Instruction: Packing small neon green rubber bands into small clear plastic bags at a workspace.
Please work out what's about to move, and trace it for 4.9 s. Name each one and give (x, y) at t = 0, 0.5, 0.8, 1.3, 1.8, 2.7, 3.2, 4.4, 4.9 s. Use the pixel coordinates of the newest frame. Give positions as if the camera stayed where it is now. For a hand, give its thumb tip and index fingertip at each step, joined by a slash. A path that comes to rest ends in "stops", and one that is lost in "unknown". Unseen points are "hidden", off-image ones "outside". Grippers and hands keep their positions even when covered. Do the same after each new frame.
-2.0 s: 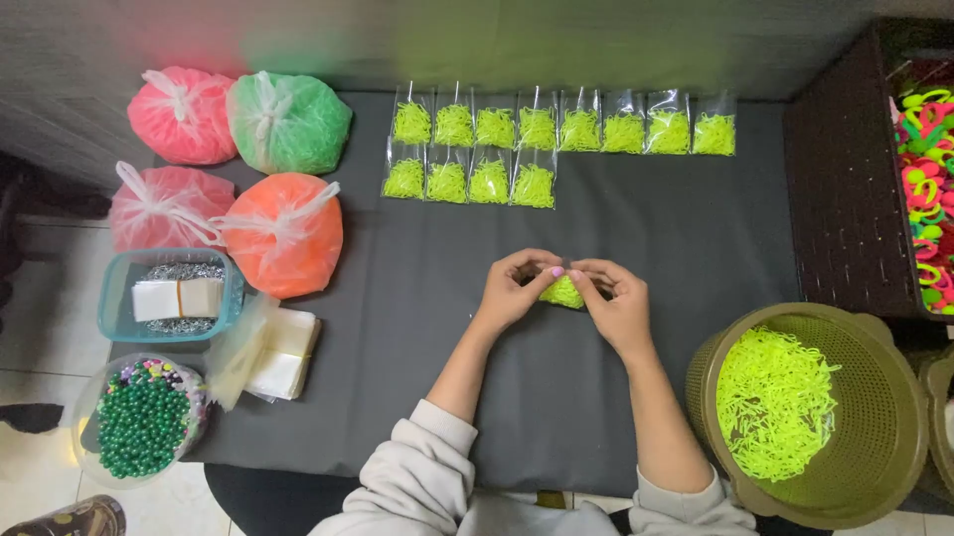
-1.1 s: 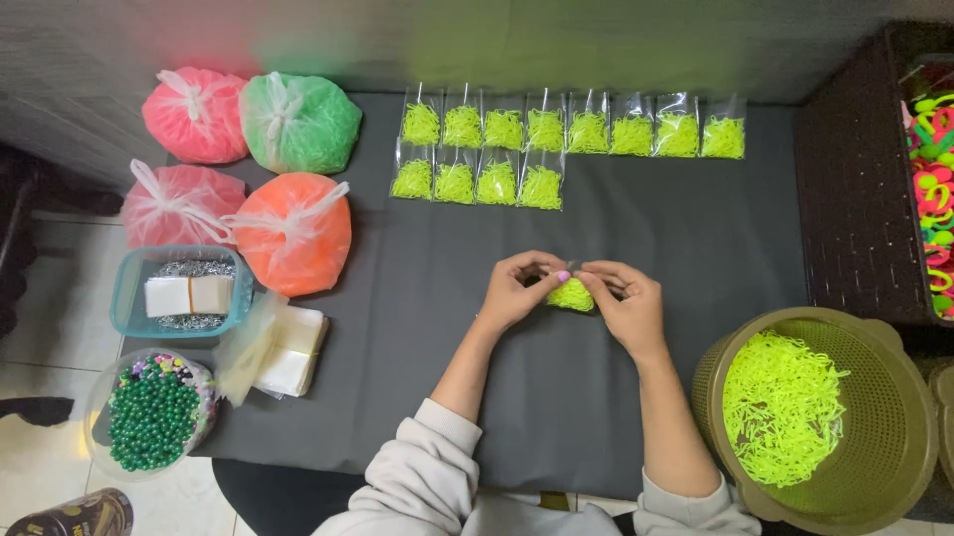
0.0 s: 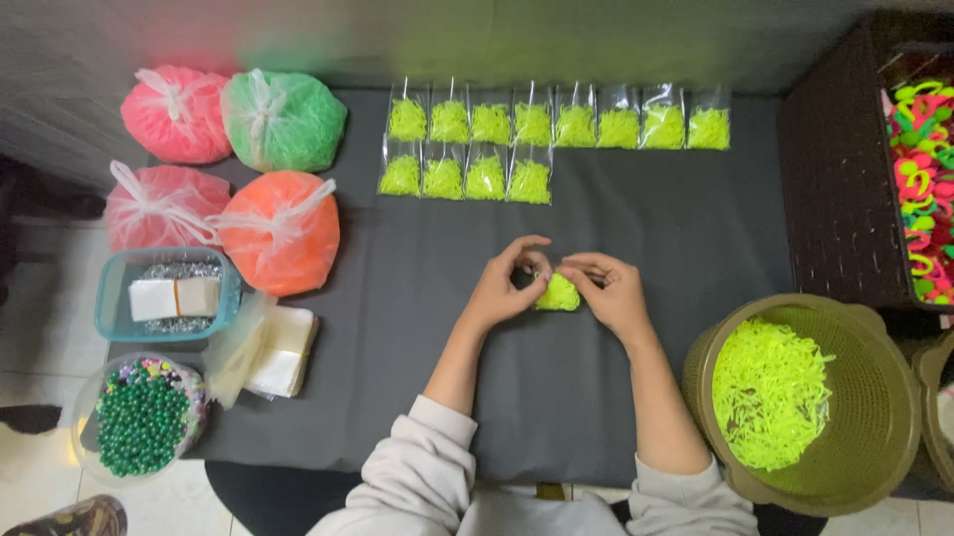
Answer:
small clear bag of neon green rubber bands: (558, 289) (551, 279) (553, 282) (555, 284) (557, 284) (554, 279) (554, 272) (587, 235) (577, 181)
left hand: (549, 279)/(550, 243) (540, 266)/(550, 263) (542, 268)/(552, 266) (543, 271)/(553, 271) (545, 271)/(553, 272) (547, 264)/(552, 255) (548, 263)/(548, 255) (514, 234)/(528, 220) (544, 259)/(531, 224)
right hand: (561, 271)/(563, 259) (562, 271)/(555, 268) (567, 275)/(557, 272) (569, 278)/(559, 276) (571, 278)/(560, 278) (565, 265)/(559, 258) (573, 275)/(570, 232) (593, 242)/(628, 220) (571, 199)/(574, 191)

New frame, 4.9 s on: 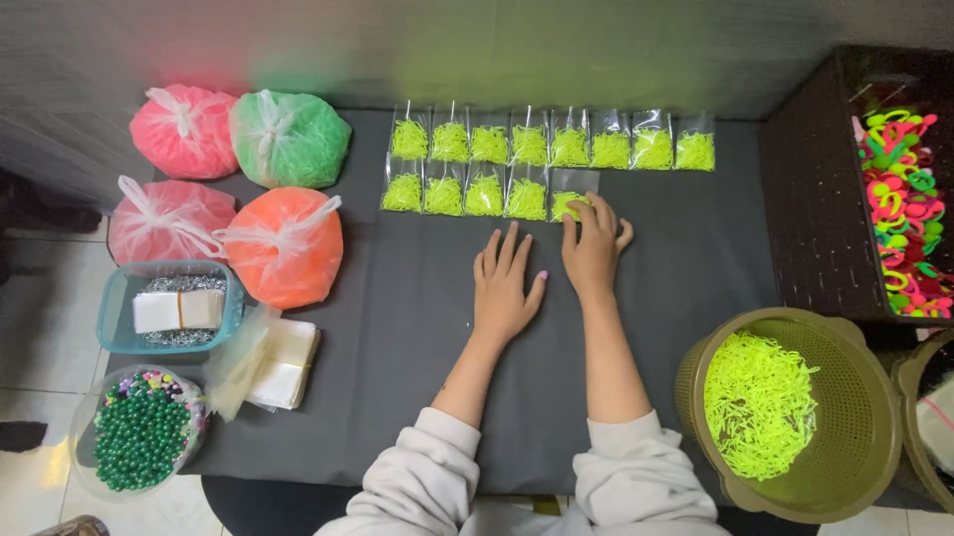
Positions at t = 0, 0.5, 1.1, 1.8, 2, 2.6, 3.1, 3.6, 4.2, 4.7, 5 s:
left hand: (542, 273)/(529, 239) (565, 268)/(530, 223) (565, 267)/(533, 227) (527, 247)/(489, 209) (529, 248)/(494, 212) (531, 249)/(495, 213) (530, 250)/(495, 214) (533, 250)/(517, 218) (533, 249)/(522, 221) (532, 249)/(501, 209) (532, 248)/(501, 213)
right hand: (567, 216)/(570, 207) (570, 211)/(573, 199) (569, 213)/(573, 199) (536, 231)/(530, 210) (537, 232)/(527, 213) (536, 230)/(527, 212) (538, 230)/(528, 213) (569, 219)/(563, 211) (569, 219)/(564, 211) (569, 219)/(564, 210) (540, 230)/(537, 208)

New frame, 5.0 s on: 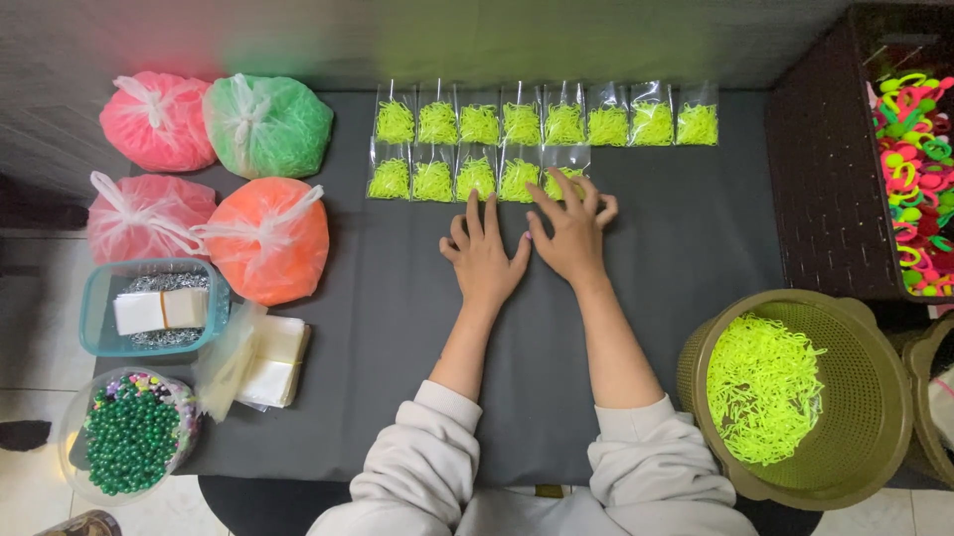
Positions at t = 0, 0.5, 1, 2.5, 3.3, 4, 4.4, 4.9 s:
left hand: (525, 233)/(491, 197) (525, 234)/(492, 197) (524, 234)/(492, 197) (524, 234)/(493, 198) (527, 234)/(513, 204) (528, 235)/(530, 212) stops
right hand: (533, 213)/(529, 191) (532, 215)/(523, 196) (532, 215)/(525, 195) (525, 213)/(524, 192) (559, 202)/(563, 181) (563, 200)/(566, 180) (564, 200)/(558, 188) (561, 202)/(555, 190)

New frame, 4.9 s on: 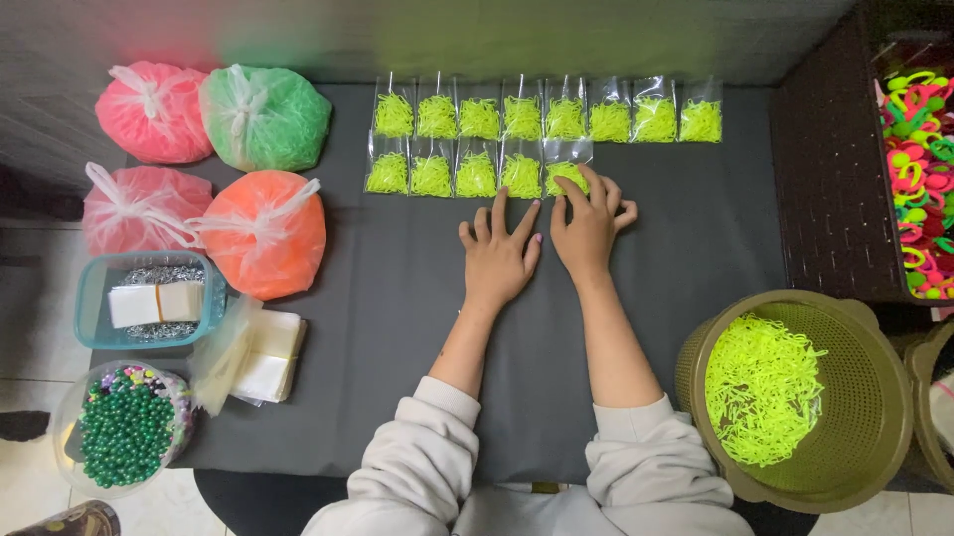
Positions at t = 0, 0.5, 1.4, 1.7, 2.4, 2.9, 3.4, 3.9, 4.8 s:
empty small clear plastic bag: hidden hidden hidden hidden hidden hidden hidden (227, 345) (518, 227)
left hand: (538, 236)/(536, 205) (537, 236)/(539, 204) (538, 235)/(540, 203) (538, 236)/(540, 203) (539, 236)/(541, 205) (519, 231)/(512, 200) (259, 379)/(252, 344) (251, 384)/(245, 348) (503, 248)/(478, 229)

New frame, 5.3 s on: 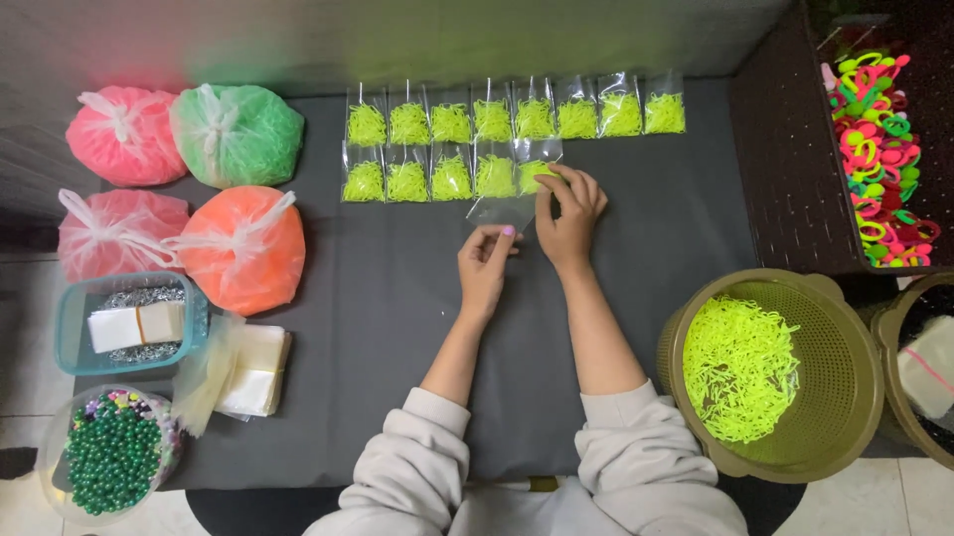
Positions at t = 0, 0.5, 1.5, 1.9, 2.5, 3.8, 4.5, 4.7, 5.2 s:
empty small clear plastic bag: (504, 201) (532, 236) (517, 243) (516, 240) (518, 241) (522, 239) (526, 246) (527, 247) (531, 254)
left hand: (511, 228)/(514, 229) (511, 242)/(517, 232) (517, 236)/(505, 217) (508, 233)/(495, 213) (511, 236)/(499, 213) (511, 233)/(497, 206) (489, 222)/(520, 213) (488, 222)/(519, 212) (495, 224)/(527, 219)
right hand: (545, 188)/(536, 181) (552, 232)/(564, 213) (535, 238)/(544, 243) (535, 238)/(550, 239) (532, 240)/(547, 249) (539, 245)/(536, 248) (525, 252)/(520, 249) (523, 256)/(516, 252) (516, 266)/(512, 255)

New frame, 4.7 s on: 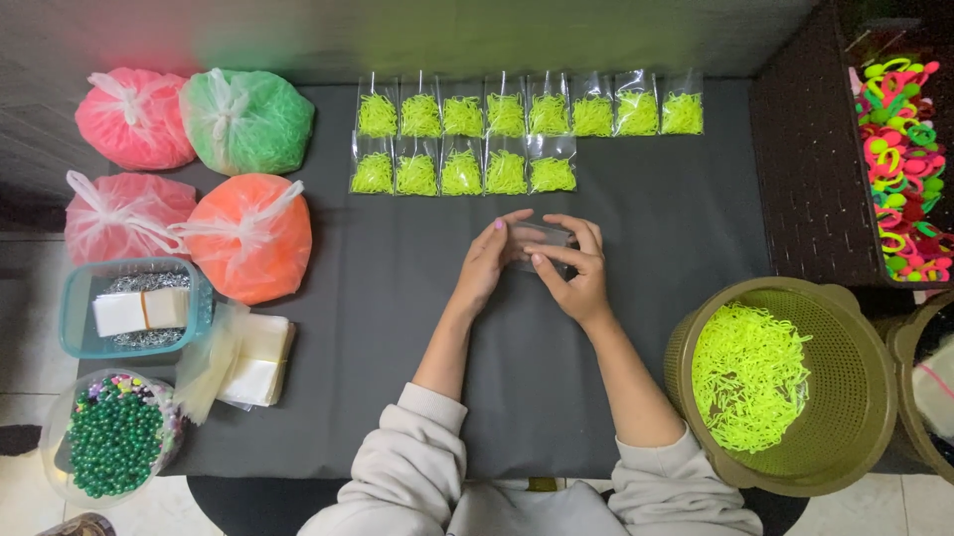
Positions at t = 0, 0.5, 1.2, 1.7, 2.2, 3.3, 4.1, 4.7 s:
empty small clear plastic bag: (538, 244) (542, 251) (539, 262) (548, 244) (551, 244) (549, 245) (562, 242) (556, 252)
left hand: (499, 217)/(531, 208) (506, 220)/(539, 216) (504, 237)/(532, 227) (513, 248)/(518, 212) (547, 259)/(537, 221) (538, 243)/(532, 226) (547, 249)/(541, 218) (550, 259)/(545, 231)
right hand: (533, 253)/(527, 248) (526, 263)/(523, 252) (534, 260)/(522, 260) (551, 246)/(531, 247) (568, 243)/(533, 248) (543, 248)/(537, 249) (557, 238)/(543, 237) (565, 241)/(540, 244)

